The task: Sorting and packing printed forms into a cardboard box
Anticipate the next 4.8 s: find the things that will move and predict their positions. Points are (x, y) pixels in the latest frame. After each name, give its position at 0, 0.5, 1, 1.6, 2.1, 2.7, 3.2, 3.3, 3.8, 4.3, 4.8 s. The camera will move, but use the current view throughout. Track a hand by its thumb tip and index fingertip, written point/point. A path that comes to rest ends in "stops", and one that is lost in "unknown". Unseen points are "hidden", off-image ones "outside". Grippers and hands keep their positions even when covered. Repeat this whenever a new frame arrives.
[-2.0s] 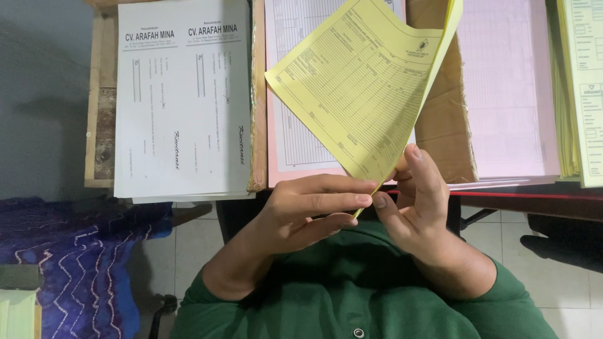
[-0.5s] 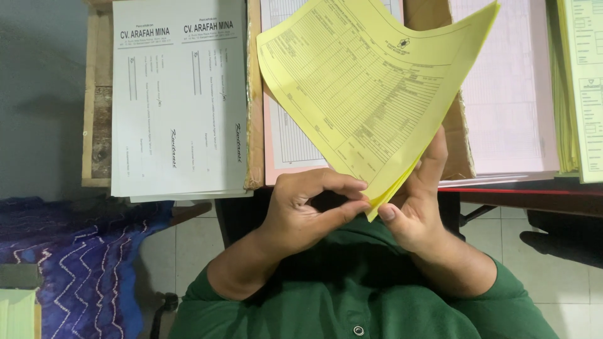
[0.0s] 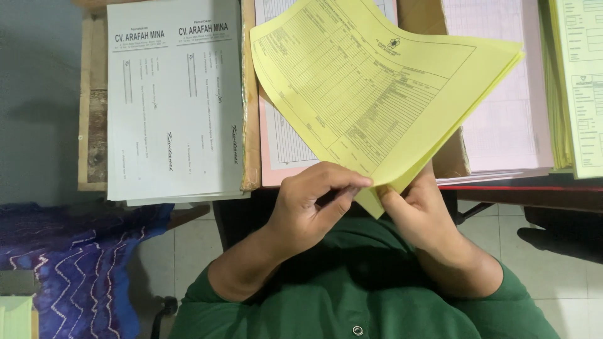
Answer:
single yellow printed form: (372, 94) (429, 106) (367, 92) (365, 92) (343, 89) (335, 83) stops
bunch of yellow printed forms: (448, 132) outside outside outside outside stops
shallow cardboard box: (345, 92) (345, 92) (345, 92) (345, 92) (345, 92) (348, 76) (348, 77) (347, 78) (350, 83) stops
left hand: (360, 188)/(368, 180) (362, 233)/(365, 231) (355, 208)/(355, 215) (342, 203)/(344, 208) (298, 186)/(303, 197) (296, 222)/(224, 133) (312, 202)/(217, 141) (314, 204)/(211, 149) (366, 223)/(355, 163) (357, 218)/(352, 161) (360, 221)/(353, 162)
right hand: (384, 183)/(390, 135) (540, 156)/(528, 165) outside outside (576, 192)/(580, 177) (439, 200)/(485, 131) (418, 197)/(490, 133) (425, 196)/(495, 133) (498, 174)/(518, 134) (479, 195)/(476, 169) (492, 188)/(481, 178)

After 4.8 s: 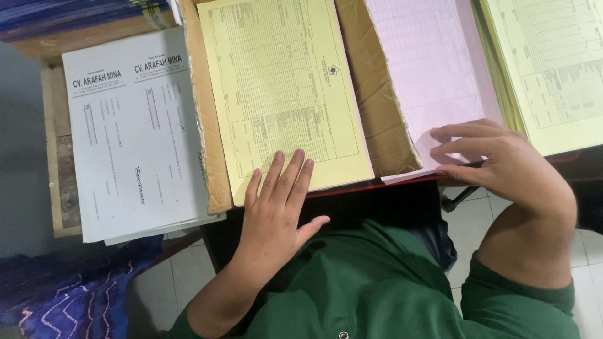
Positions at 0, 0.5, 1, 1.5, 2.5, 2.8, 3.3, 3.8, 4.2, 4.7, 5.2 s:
right hand: (443, 167)/(433, 159) (430, 175)/(420, 151) (371, 184)/(390, 120) (394, 175)/(389, 133) (401, 177)/(424, 176) (403, 184)/(419, 178) (404, 185)/(433, 172) (404, 186)/(411, 177) (404, 185)/(427, 175) (404, 186)/(434, 174) (408, 183)/(445, 168)

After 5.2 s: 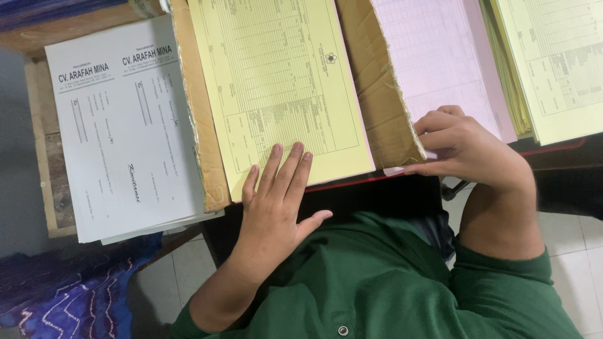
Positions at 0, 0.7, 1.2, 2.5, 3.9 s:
pink printed form: (438, 61) (438, 61) (435, 65) (433, 58) (427, 57)
left hand: (333, 211)/(309, 156) (331, 211)/(309, 156) (330, 211)/(308, 157) (330, 210)/(310, 155) (432, 180)/(430, 123)
right hand: (408, 175)/(446, 159) (444, 164)/(432, 146) (466, 151)/(452, 142) (469, 141)/(474, 130) (432, 149)/(441, 142)

